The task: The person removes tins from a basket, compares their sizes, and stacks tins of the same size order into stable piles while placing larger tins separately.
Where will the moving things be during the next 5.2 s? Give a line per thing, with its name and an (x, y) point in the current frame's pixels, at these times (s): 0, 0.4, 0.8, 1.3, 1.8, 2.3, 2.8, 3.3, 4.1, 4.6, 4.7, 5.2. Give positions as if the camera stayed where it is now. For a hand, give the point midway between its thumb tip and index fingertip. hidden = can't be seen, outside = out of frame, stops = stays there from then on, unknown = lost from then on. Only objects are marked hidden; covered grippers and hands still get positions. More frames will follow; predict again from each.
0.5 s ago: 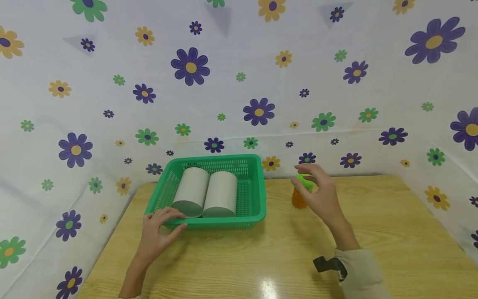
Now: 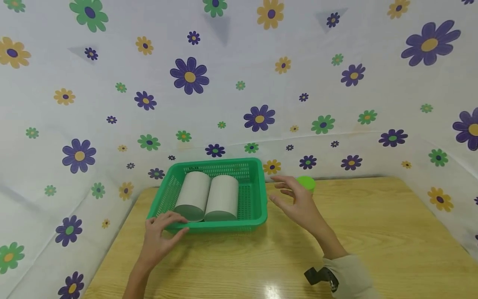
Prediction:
large white tin: (223, 198) (223, 198) (223, 198) (223, 198) (222, 198) (221, 197) (218, 199) (216, 198) (224, 194) (230, 187) (233, 184) (240, 175)
right hand: (271, 186) (249, 191) (233, 188) (230, 183) (224, 181) (223, 182) (221, 184) (221, 185) (228, 178) (234, 170) (237, 168) (247, 162)

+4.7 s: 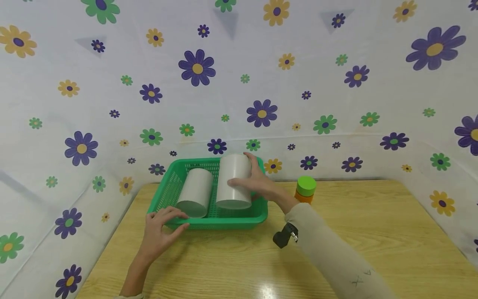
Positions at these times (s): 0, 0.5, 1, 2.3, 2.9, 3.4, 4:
large white tin: (235, 181) (243, 173) (256, 174) (331, 169) (350, 170) (350, 173) (350, 178)
right hand: (239, 165) (249, 159) (266, 160) (345, 162) (363, 165) (361, 168) (354, 174)

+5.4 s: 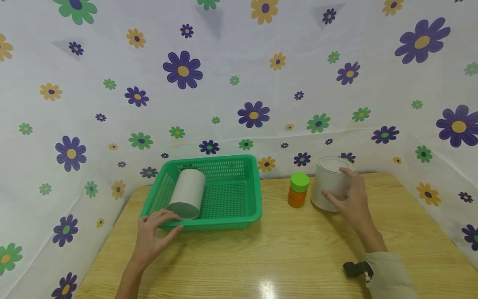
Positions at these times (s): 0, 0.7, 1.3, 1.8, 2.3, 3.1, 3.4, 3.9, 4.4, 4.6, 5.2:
right hand: (331, 179) (328, 182) (330, 181) (340, 174) (324, 174) (279, 181) (260, 181) (234, 179) (219, 176) (215, 175) (203, 172)

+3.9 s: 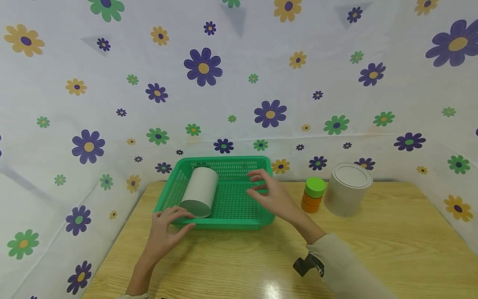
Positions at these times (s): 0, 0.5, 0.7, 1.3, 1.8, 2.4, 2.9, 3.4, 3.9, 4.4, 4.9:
large white tin: (199, 192) (199, 192) (199, 192) (199, 192) (200, 192) (198, 192) (195, 193) (194, 193) (200, 193) (205, 185) (218, 177)
right hand: (249, 181) (234, 178) (229, 177) (218, 173) (210, 172) (206, 175) (203, 177) (199, 178) (205, 177) (213, 170) (224, 162)

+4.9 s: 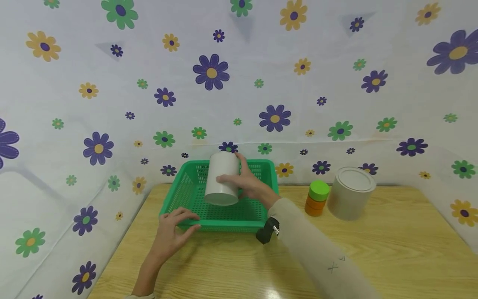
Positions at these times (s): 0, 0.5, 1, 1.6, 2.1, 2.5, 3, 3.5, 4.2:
large white tin: (223, 179) (232, 178) (248, 179) (280, 186) (305, 197) (321, 210) (346, 220) (362, 230) (367, 227)
right hand: (230, 164) (240, 164) (257, 167) (290, 174) (317, 186) (332, 200) (359, 212) (369, 222) (376, 224)

